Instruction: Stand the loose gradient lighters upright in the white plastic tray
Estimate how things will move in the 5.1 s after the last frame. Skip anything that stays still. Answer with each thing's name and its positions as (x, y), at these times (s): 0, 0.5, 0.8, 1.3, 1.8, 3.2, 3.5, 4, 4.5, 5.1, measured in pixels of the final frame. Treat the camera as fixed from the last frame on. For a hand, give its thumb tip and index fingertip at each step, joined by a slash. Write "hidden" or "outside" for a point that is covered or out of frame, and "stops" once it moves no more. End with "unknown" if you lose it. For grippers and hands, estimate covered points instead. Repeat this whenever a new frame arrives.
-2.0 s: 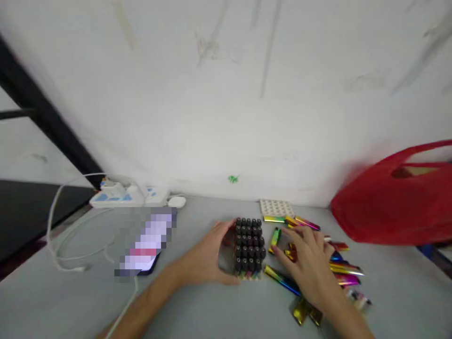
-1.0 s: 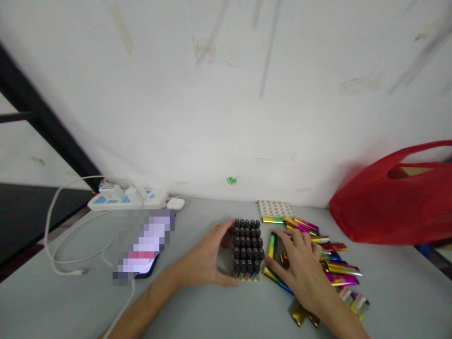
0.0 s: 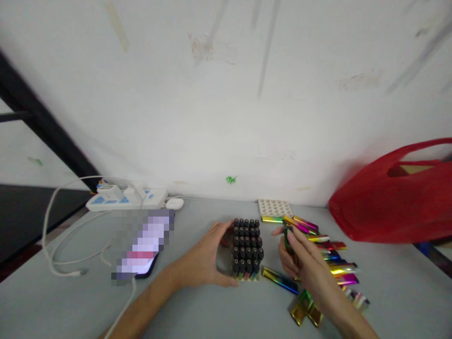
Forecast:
tray filled with black-topped lighters: (247, 249) (247, 249) (247, 249) (247, 249) (247, 249) (247, 249) (247, 249) (247, 249) (247, 249) (241, 238)
green-gold gradient lighter: (287, 239) (298, 249) (292, 250) (292, 248) (291, 249) (266, 272) (266, 272) (261, 268) (261, 269) hidden
left hand: (239, 291)/(239, 221) (239, 291)/(239, 222) (239, 291)/(239, 221) (239, 291)/(239, 221) (239, 290)/(238, 220) (240, 291)/(238, 221) (239, 292)/(237, 221) (240, 293)/(238, 220) (237, 291)/(235, 218) (237, 274)/(225, 205)
right hand: (287, 230)/(278, 240) (292, 230)/(303, 267) (285, 236)/(296, 268) (289, 231)/(298, 267) (285, 234)/(295, 266) (272, 276)/(263, 267) (271, 278)/(263, 269) (266, 268)/(260, 259) (282, 240)/(276, 238) (282, 241)/(276, 236)

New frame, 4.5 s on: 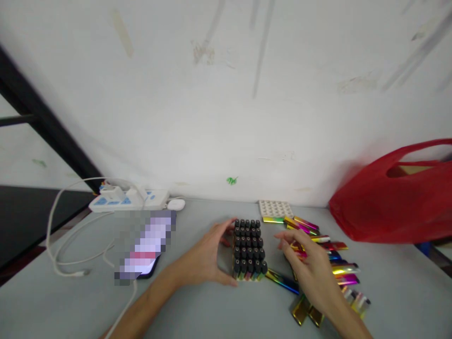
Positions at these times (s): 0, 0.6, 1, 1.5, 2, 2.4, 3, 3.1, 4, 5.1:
tray filled with black-topped lighters: (249, 250) (242, 239) (241, 230) (240, 217) (239, 215) (240, 211) (240, 206) stops
white plastic slotted tray: (275, 209) (275, 209) (275, 209) (275, 209) (275, 209) (275, 209) (271, 207) (271, 207) (244, 256) (242, 273)
green-gold gradient lighter: (273, 220) (273, 220) (273, 220) (273, 220) (273, 220) (273, 220) (273, 220) (273, 220) (273, 220) (268, 238)
left hand: (239, 292)/(237, 219) (239, 275)/(226, 207) (237, 258)/(219, 201) (230, 236)/(218, 204) (235, 238)/(220, 202) (239, 229)/(224, 197) (239, 224)/(223, 194) (237, 225)/(222, 196) (245, 240)/(241, 221) (237, 250)/(239, 246)
right hand: (283, 241)/(277, 239) (283, 242)/(277, 238) (282, 242)/(276, 236) (278, 244)/(271, 239) (277, 246)/(269, 240) (288, 231)/(283, 229) (261, 212)/(280, 207) (261, 211)/(279, 207) (253, 289)/(243, 237) (273, 241)/(264, 233)

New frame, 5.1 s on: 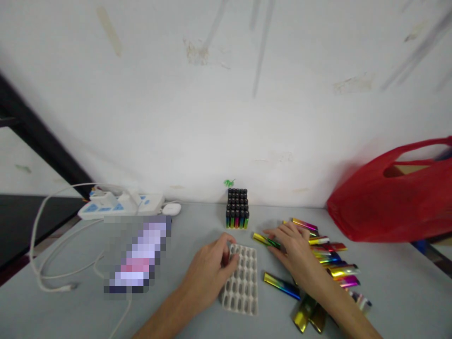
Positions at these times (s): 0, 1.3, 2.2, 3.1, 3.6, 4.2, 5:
white plastic slotted tray: (241, 280) (249, 285) (254, 288) stops
green-gold gradient lighter: (267, 241) (281, 237) hidden (269, 242) (268, 246) stops
left hand: (236, 255)/(238, 251) (239, 264)/(246, 258) (238, 264)/(246, 255) (244, 264)/(246, 256) stops
right hand: (272, 244)/(262, 236) (273, 233)/(271, 236) unknown

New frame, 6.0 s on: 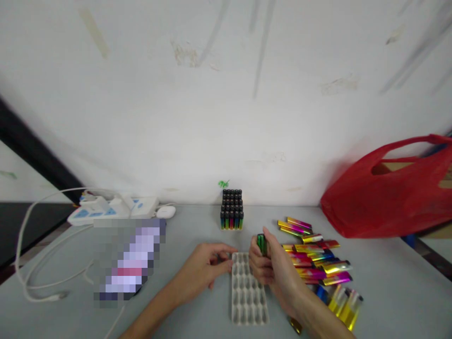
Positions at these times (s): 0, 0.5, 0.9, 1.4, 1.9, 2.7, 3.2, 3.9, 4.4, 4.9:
green-gold gradient lighter: (261, 245) (251, 251) (238, 251) (238, 253) stops
pink-gold gradient lighter: (292, 226) (292, 226) (292, 226) (292, 226) (292, 226) (283, 225) (264, 225) (270, 236) (272, 236) (268, 242)
left hand: (241, 263)/(241, 257) (240, 265)/(242, 259) (239, 267)/(234, 270) (241, 267)/(236, 267) (241, 266)/(240, 257) (239, 265)/(235, 262) (240, 266)/(234, 263) (239, 265)/(234, 264) (242, 274)/(238, 256) (241, 273)/(235, 266)
right hand: (259, 229)/(259, 256) (247, 238)/(239, 241) (239, 247)/(234, 243) (239, 250)/(233, 243) (241, 252)/(235, 244) (292, 228)/(287, 226) (262, 225)/(265, 215) (269, 219)/(269, 229) (272, 218)/(276, 248) (262, 225)/(269, 253)

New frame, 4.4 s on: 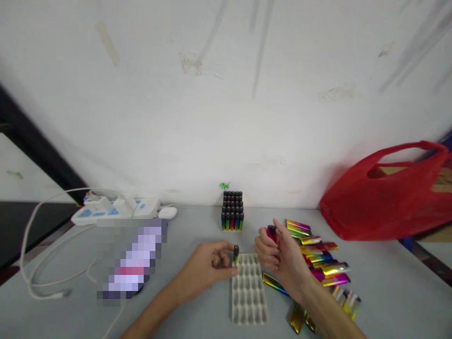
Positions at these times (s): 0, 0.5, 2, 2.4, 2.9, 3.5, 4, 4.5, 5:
pink-gold gradient lighter: (272, 235) (267, 241) (263, 247) (266, 245) (253, 245) (242, 250) stops
green-gold gradient lighter: (297, 235) (297, 235) (297, 235) (297, 235) (297, 235) (297, 235) (297, 235) (285, 230) (261, 239)
left hand: (242, 274)/(238, 256) (241, 272)/(235, 266) (241, 267)/(236, 256) (242, 267)/(235, 262) (242, 267)/(235, 260) (242, 266)/(235, 264) (241, 266)/(239, 253) (241, 266)/(239, 250) (242, 266)/(239, 256)
right hand: (272, 218)/(276, 247) (262, 225)/(268, 252) (257, 235)/(265, 259) (260, 232)/(266, 256) (255, 230)/(247, 244) (246, 238)/(242, 242) (255, 236)/(249, 239) (293, 234)/(287, 232) (259, 231)/(262, 234)

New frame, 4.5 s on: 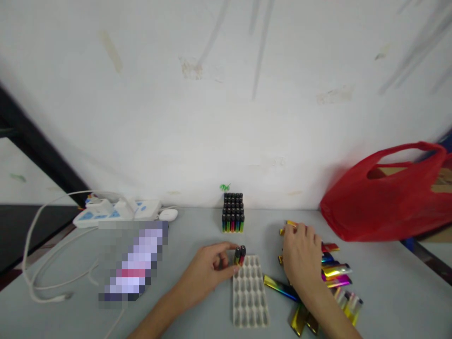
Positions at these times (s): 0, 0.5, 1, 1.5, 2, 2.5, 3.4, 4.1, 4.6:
green-gold gradient lighter: (285, 233) (262, 242) (255, 233) (264, 235) (264, 242) (267, 245) (264, 246) (266, 245) (258, 245)
right hand: (294, 236)/(288, 235) (260, 234)/(263, 237) (257, 231)/(251, 228) (258, 237)/(257, 238) (260, 231)/(265, 254) (261, 233)/(269, 257) (258, 235)/(267, 259) (260, 236)/(267, 257) (257, 230)/(248, 236)

